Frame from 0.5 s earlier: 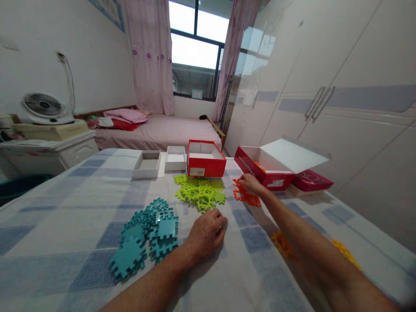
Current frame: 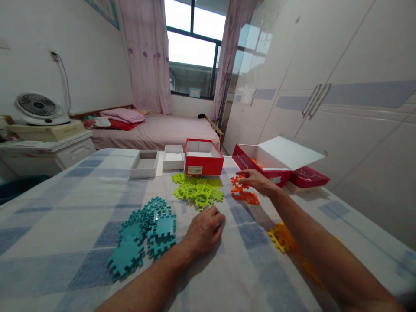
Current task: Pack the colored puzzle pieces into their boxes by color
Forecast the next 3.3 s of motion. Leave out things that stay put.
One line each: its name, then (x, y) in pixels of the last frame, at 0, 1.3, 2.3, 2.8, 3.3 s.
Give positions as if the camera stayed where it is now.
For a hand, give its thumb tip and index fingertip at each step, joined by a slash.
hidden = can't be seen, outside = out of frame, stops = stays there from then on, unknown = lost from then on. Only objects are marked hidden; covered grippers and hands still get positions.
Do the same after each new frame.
orange puzzle pieces: (244, 191) (249, 201) (259, 164) (259, 164) hidden
right hand: (236, 182)/(234, 176) (246, 199)/(247, 196) unknown

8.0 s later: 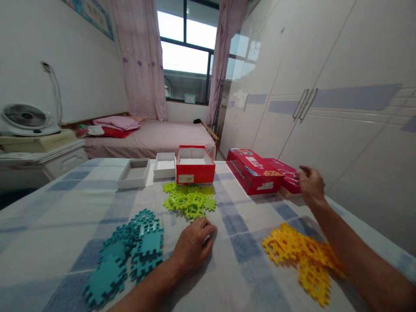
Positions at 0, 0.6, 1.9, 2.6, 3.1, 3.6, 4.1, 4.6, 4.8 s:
red open box with white interior: (195, 165) (194, 165) (377, 241) (375, 237) (366, 234) (358, 230) stops
bunch of yellow puzzle pieces: (317, 253) (317, 253) (317, 253) (317, 253) (317, 253) (317, 251) (281, 232) (280, 231) (280, 228)

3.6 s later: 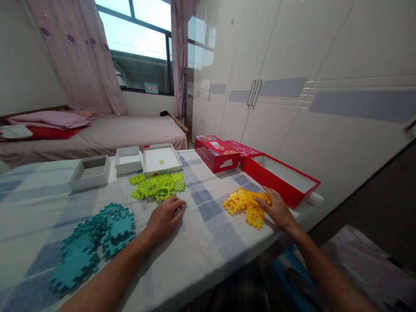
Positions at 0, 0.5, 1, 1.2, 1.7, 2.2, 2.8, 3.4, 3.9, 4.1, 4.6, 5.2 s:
bunch of yellow puzzle pieces: (259, 200) (236, 194) (234, 194) (234, 191) (250, 178) hidden hidden hidden hidden hidden hidden (266, 171)
bunch of yellow puzzle pieces: (239, 200) (239, 200) (239, 200) (239, 200) (239, 200) (239, 200) (218, 195) (219, 194) (226, 186) (237, 173) (276, 156) hidden
small bunch of yellow puzzle pieces: (255, 218) (255, 218) (255, 218) (255, 218) (255, 218) (255, 218) (255, 218) (255, 218) (255, 218) (255, 218) (255, 218) (237, 214)
right hand: (258, 197)/(261, 188) (228, 195)/(234, 185) (231, 192)/(237, 186) (233, 191)/(236, 183) (250, 174)/(252, 166) (265, 157)/(275, 152) (216, 199)/(217, 184) (217, 194)/(220, 184) (225, 182)/(229, 177) (233, 175)/(237, 172) (272, 153)/(282, 152) (236, 224)/(234, 206)

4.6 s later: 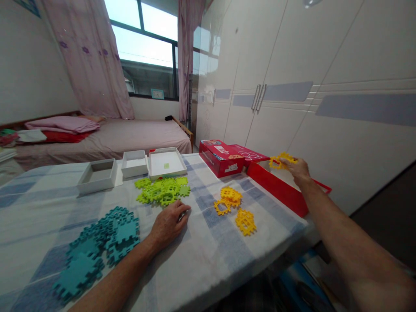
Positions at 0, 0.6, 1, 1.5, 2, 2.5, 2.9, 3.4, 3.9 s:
bunch of yellow puzzle pieces: (283, 161) hidden hidden hidden hidden hidden (285, 181) stops
small bunch of yellow puzzle pieces: (245, 222) (243, 222) (241, 202) (226, 195) (226, 194) (286, 169) (287, 182) stops
yellow puzzle frame piece: (222, 207) (222, 207) (222, 207) (222, 207) (222, 207) (222, 207) (219, 211) (280, 166) hidden
right hand: (279, 158)/(289, 157) (243, 232)/(240, 213) (240, 204)/(240, 201) (226, 198)/(227, 193) (228, 198)/(227, 185) (284, 159)/(295, 155) (216, 220)/(217, 207) (272, 165)/(282, 160) (189, 175)/(183, 168)

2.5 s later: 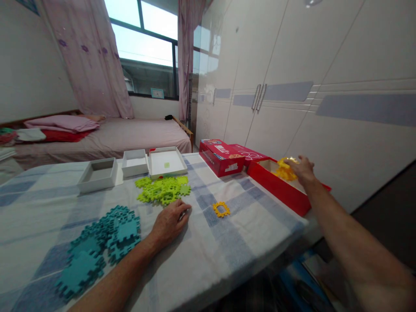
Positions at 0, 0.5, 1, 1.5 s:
small bunch of yellow puzzle pieces: (286, 169) (287, 181) stops
yellow puzzle frame piece: (221, 209) (220, 210) (280, 166) hidden
right hand: (285, 159)/(296, 155) (217, 219)/(217, 206) (272, 165)/(282, 160) (190, 174)/(183, 167)

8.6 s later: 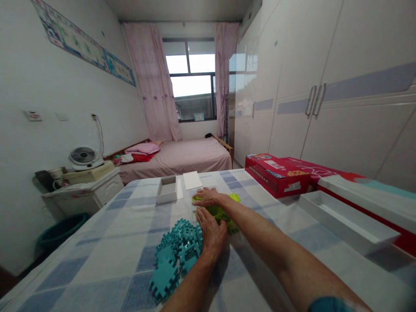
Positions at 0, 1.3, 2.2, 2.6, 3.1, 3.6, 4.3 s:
pile of lime green puzzle pieces: (221, 212) (246, 229) (246, 229) (245, 229) (247, 232) stops
handful of lime green puzzle pieces: hidden hidden (247, 218) (246, 215) (279, 198) (333, 210) (331, 210)
left hand: (219, 220)/(202, 208) (238, 225)/(231, 212) (242, 228)/(236, 215) (241, 228)/(236, 210) (234, 218)/(234, 212) (235, 220)/(235, 215) (236, 221)/(236, 216)

